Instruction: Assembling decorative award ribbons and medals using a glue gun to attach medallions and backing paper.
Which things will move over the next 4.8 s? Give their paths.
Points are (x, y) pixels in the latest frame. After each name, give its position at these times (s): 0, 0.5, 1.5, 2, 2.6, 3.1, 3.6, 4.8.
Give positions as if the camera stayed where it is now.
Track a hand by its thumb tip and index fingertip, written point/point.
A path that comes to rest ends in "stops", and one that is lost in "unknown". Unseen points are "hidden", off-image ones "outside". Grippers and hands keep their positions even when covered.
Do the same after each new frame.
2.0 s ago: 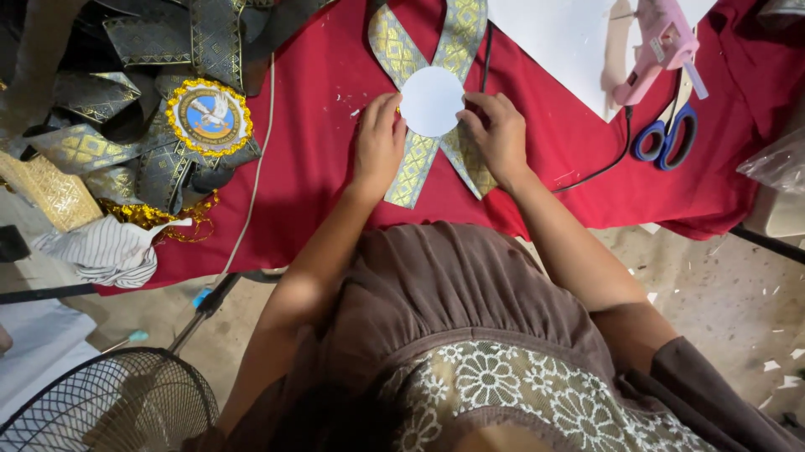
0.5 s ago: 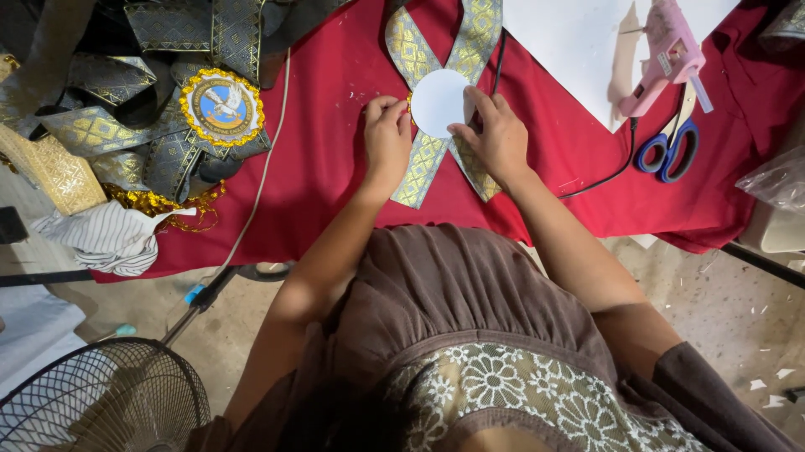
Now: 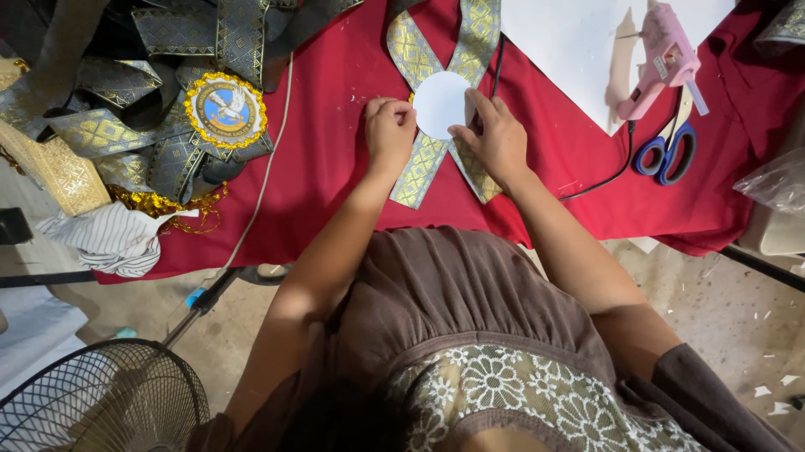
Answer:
grey-gold ribbon medal with round white backing: (444, 104) (445, 103) (490, 129) (490, 150) (491, 161) (490, 163) (485, 162) (479, 170)
left hand: (411, 111)/(408, 109) (422, 107)/(416, 97) (433, 154)/(434, 131) (413, 156)/(419, 139) (414, 173)/(417, 152) (413, 179)/(412, 159) (411, 176)/(409, 156) (449, 168)/(447, 136)
right hand: (451, 133)/(472, 92) (453, 131)/(473, 90) (547, 133)/(539, 132) (577, 175)/(558, 175) (561, 187)/(561, 186) (555, 181)/(555, 180) (552, 180)/(551, 178) (527, 160)/(521, 140)

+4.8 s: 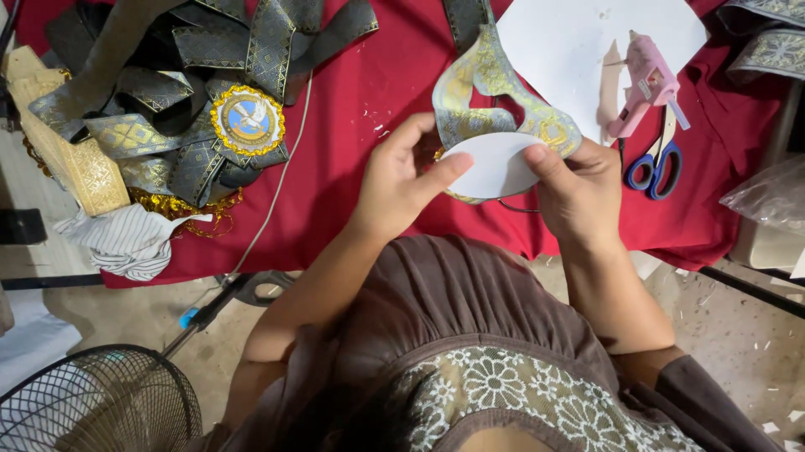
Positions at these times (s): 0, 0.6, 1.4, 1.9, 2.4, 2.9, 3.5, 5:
grey-gold ribbon medal with round white backing: (492, 159) (497, 160) (499, 153) (493, 149) (490, 143) (499, 127) (500, 129) (490, 138)
left hand: (465, 155)/(463, 127) (487, 149)/(489, 126) (490, 154)/(484, 123) (481, 153)/(473, 127) (473, 153)/(461, 134) (472, 161)/(461, 138) (472, 166)/(463, 147) (452, 146)/(448, 147)
right hand: (534, 150)/(528, 134) (529, 152)/(531, 131) (524, 145)/(523, 128) (504, 157)/(504, 132) (493, 161)/(490, 146) (491, 165)/(489, 148) (485, 169)/(482, 154) (518, 144)/(513, 153)

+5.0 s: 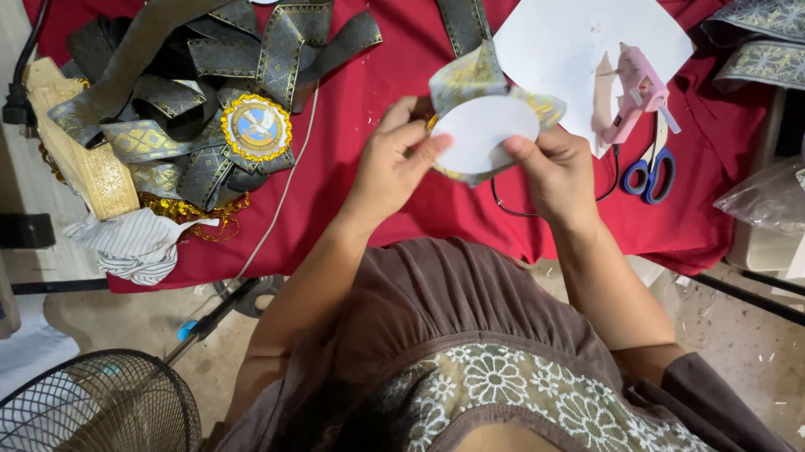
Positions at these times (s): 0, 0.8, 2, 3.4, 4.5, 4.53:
grey-gold ribbon medal with round white backing: (485, 133) (489, 146) (481, 140) (465, 121) (482, 98) (482, 100)
left hand: (449, 137)/(446, 140) (466, 138)/(473, 120) (463, 130)/(464, 107) (450, 157)/(450, 138) (447, 105)/(443, 112) (447, 106)/(444, 112)
right hand: (512, 141)/(508, 151) (510, 138)/(513, 119) (481, 144)/(479, 127) (494, 131)/(481, 135) (516, 112)/(496, 115) (521, 109)/(497, 114)

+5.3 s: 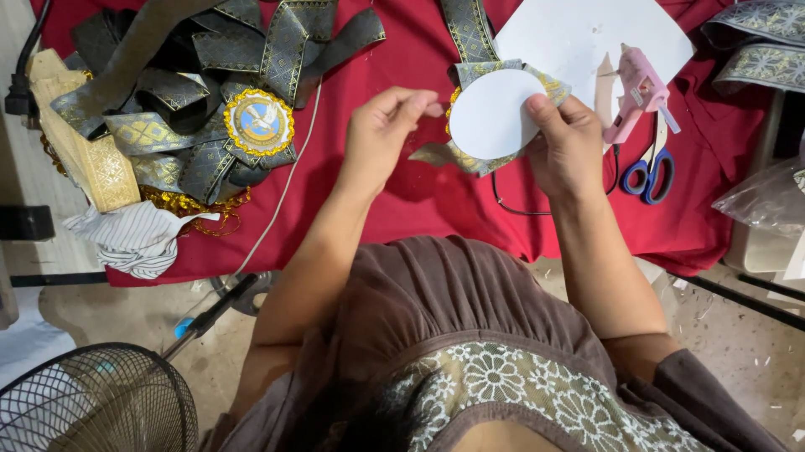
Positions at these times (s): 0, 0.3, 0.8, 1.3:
grey-gold ribbon medal with round white backing: (498, 114) (478, 122) (435, 96) (441, 85)
left hand: (420, 97)/(436, 95) (469, 110)/(473, 96) (392, 82)/(414, 69) (408, 99)/(414, 65)
right hand: (537, 98)/(524, 86) (512, 109)/(505, 95) (494, 87)/(491, 60) (486, 124)/(474, 95)

